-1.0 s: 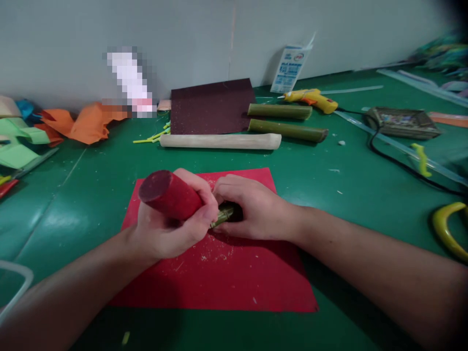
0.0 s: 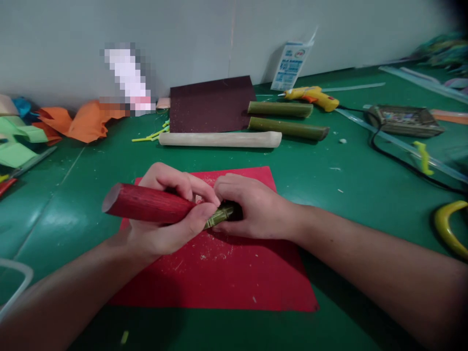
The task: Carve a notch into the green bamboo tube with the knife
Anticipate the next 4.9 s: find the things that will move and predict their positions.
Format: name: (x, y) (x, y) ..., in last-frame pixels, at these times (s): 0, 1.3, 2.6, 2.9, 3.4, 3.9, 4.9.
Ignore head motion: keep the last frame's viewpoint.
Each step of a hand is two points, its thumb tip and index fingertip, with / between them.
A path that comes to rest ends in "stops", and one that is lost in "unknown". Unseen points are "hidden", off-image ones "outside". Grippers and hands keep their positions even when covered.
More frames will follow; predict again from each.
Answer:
red-handled carving knife: (165, 208) (164, 219) (165, 211) (163, 216) (164, 215) (162, 215) (171, 214)
left hand: (215, 208)/(193, 199) (217, 217)/(210, 220) (210, 204)/(211, 214) (211, 203)/(212, 216) (210, 207)/(212, 218) (208, 203)/(210, 217) (214, 205)/(216, 213)

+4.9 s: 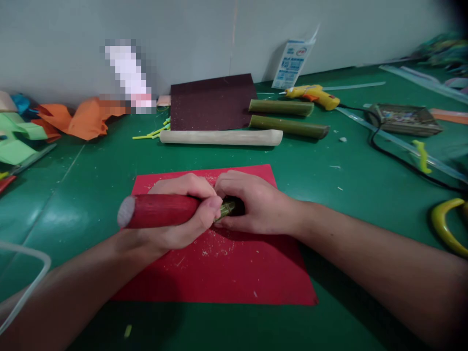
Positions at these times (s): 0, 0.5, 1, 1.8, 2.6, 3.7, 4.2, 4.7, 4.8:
red-handled carving knife: (174, 211) (165, 215) (166, 211) (174, 216) (167, 216) (174, 228) (167, 221) (165, 234) (164, 238)
left hand: (217, 202)/(218, 210) (211, 200)/(213, 213) (212, 200)/(215, 213) (218, 202)/(220, 216) (220, 213)/(214, 216) (225, 209)/(226, 222) (216, 209)/(218, 219) unknown

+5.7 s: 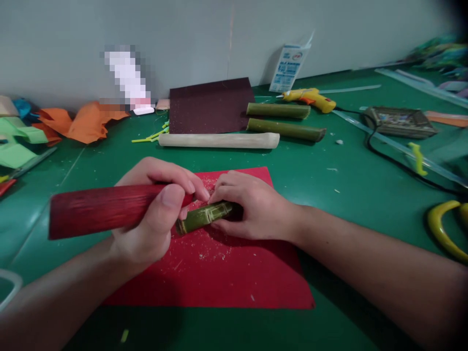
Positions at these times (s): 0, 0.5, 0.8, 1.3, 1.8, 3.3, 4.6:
red-handled carving knife: (135, 206) (148, 197) (150, 199) (135, 196) (122, 197) (172, 193) (171, 178)
short green bamboo tube with carved marks: (206, 216) (205, 214) (210, 209) (210, 205) (210, 224) (215, 204) (212, 206)
left hand: (181, 184)/(194, 191) (190, 179)/(201, 191) (195, 183)/(205, 193) (175, 175)/(188, 182) (164, 169)/(179, 179) (205, 180)/(207, 193) (205, 169)/(199, 191)
right hand: (213, 220)/(214, 212) (214, 220)/(213, 209) (216, 216)/(211, 205) (218, 213)/(198, 198) (222, 211)/(195, 208) (214, 211)/(217, 205) (206, 208)/(210, 204)

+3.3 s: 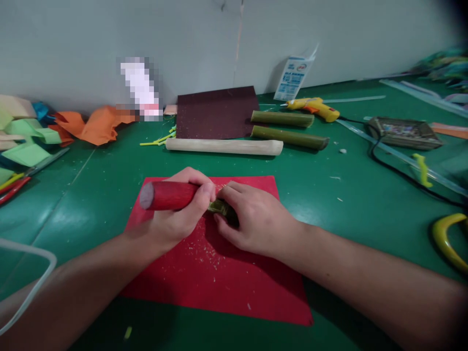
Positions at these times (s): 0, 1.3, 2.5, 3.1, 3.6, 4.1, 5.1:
red-handled carving knife: (179, 196) (179, 181) (176, 180) (140, 171) (155, 182) (174, 191) (200, 196)
short green bamboo tube with carved marks: (219, 208) (215, 210) (216, 206) (209, 210) (214, 214) (214, 215) (226, 215)
left hand: (211, 185)/(213, 197) (211, 174)/(205, 194) (208, 177)/(199, 199) (181, 155)/(186, 184) (188, 172)/(201, 200) (211, 185)/(211, 206) (215, 195)/(214, 152)
right hand: (218, 215)/(221, 208) (210, 211)/(213, 208) (212, 210)/(217, 211) (223, 219)/(217, 208) (238, 214)/(218, 204) (234, 217)/(221, 209) (210, 207)/(202, 177)

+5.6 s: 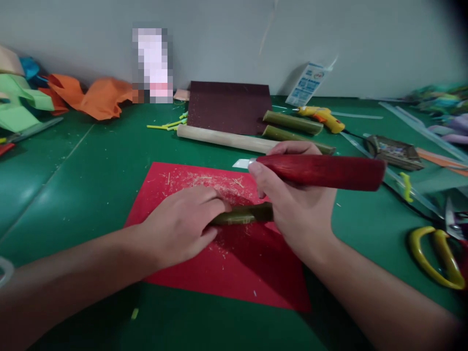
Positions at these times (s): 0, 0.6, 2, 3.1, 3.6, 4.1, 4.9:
red-handled carving knife: (307, 171) (307, 180) (265, 158) (274, 160) (280, 160) (281, 166) (277, 159)
short green bamboo tube with carved marks: (238, 215) (231, 201) (227, 195) stops
left hand: (219, 225)/(231, 210) (225, 206)/(230, 196) (221, 201)/(221, 191) (225, 202)/(228, 195) (226, 202)/(227, 195) (228, 202)/(225, 198) (226, 204)/(226, 194)
right hand: (253, 163)/(272, 156) (238, 174)/(248, 183) (228, 167)/(234, 176) (230, 170)/(236, 185) (230, 170)/(237, 185) (231, 175)/(239, 190) (231, 172)/(236, 186)

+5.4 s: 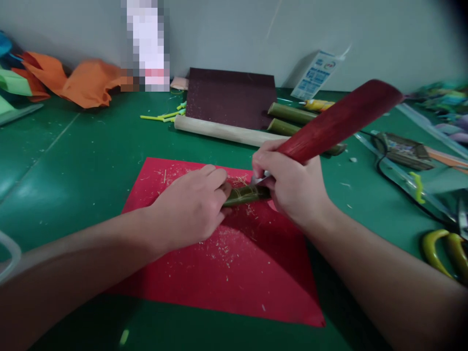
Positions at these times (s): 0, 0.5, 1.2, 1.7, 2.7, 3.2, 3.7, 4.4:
red-handled carving knife: (322, 135) (292, 149) (285, 162) (290, 148) (296, 154) (289, 160) (258, 183) (194, 159)
short green bamboo tube with carved marks: (238, 196) (233, 196) (228, 196) (234, 198) (231, 195) (224, 196) (224, 199) (230, 196)
left hand: (226, 206)/(224, 197) (220, 201)/(221, 193) (225, 197)/(227, 190) (222, 199)/(224, 194) (217, 197)/(222, 190) (231, 196)/(230, 169) (261, 192)/(271, 167) (216, 168)/(217, 132)
right hand: (254, 159)/(263, 176) (239, 167)/(252, 181) (229, 168)/(238, 185) (234, 165)/(244, 181) (230, 161)/(243, 179) (236, 160)/(242, 176) (223, 187)/(223, 165) (229, 201)/(228, 199)

